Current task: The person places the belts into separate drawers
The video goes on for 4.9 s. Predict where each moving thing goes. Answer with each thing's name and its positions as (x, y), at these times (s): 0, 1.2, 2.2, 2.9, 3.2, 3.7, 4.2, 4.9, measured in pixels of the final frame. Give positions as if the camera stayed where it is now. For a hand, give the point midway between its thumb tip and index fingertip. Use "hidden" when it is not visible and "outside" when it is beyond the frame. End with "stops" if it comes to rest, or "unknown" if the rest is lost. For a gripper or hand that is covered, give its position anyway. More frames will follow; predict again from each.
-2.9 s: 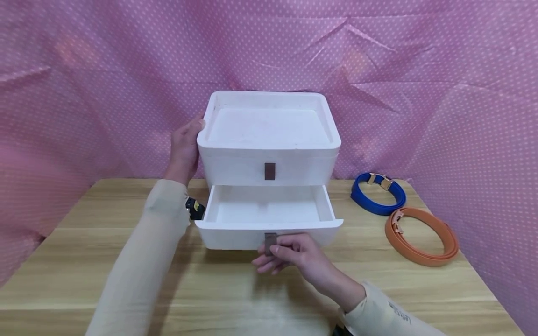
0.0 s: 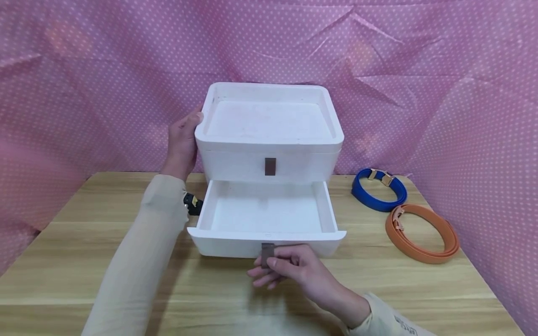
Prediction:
coiled orange belt: (423, 233) (423, 233) (423, 233) (421, 230) (424, 228) (415, 222) (410, 217) (416, 209)

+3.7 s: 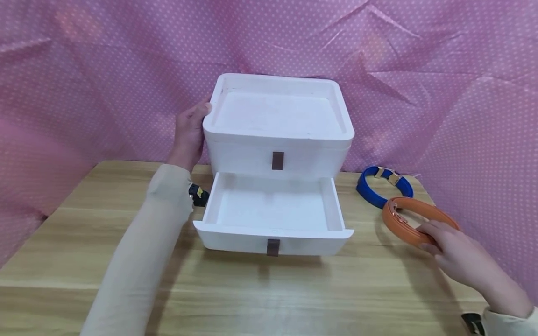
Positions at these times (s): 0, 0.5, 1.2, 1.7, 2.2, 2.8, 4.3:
coiled orange belt: (422, 224) (417, 219) (423, 211) (418, 206) (404, 203) (373, 200) (311, 214)
right hand: (412, 240) (411, 235) (414, 229) (412, 227) (401, 228) (375, 230) (316, 235)

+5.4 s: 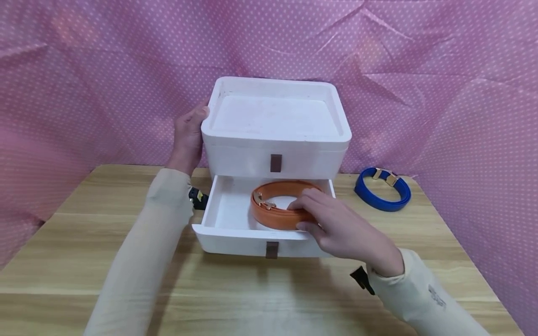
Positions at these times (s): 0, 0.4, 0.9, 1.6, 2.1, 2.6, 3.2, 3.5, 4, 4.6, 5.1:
right hand: (290, 218) (284, 219) (282, 225) (280, 227) (284, 210) (275, 260) (274, 276) (269, 272) (261, 260) (259, 257) (260, 252)

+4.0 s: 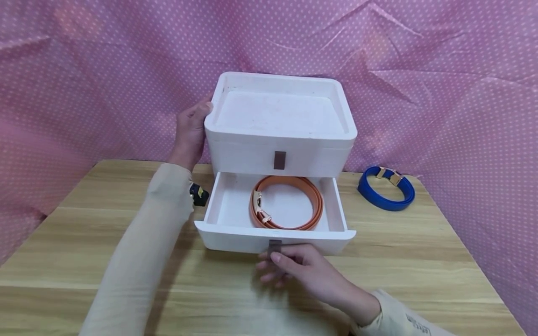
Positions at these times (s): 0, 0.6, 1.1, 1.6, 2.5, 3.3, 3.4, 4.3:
white plastic drawer with brown pull tab: (276, 217) (275, 215) (276, 215) (275, 211) (273, 204) stops
right hand: (262, 257) (260, 253) (261, 248) (260, 243) (257, 231) (260, 228) stops

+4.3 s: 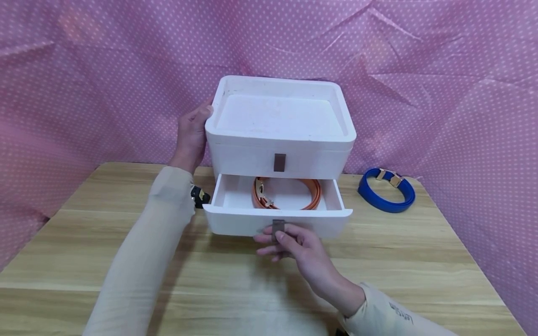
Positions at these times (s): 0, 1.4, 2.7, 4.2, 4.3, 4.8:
right hand: (265, 231) (263, 226) (264, 222) (261, 215) stops

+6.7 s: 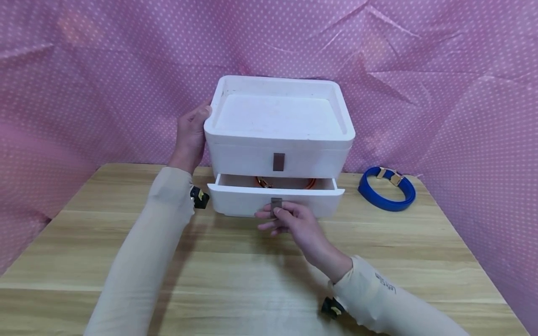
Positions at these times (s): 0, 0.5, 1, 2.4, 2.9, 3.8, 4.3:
right hand: (263, 208) (265, 206) (265, 203) (264, 199) (265, 197) (266, 192) (266, 192)

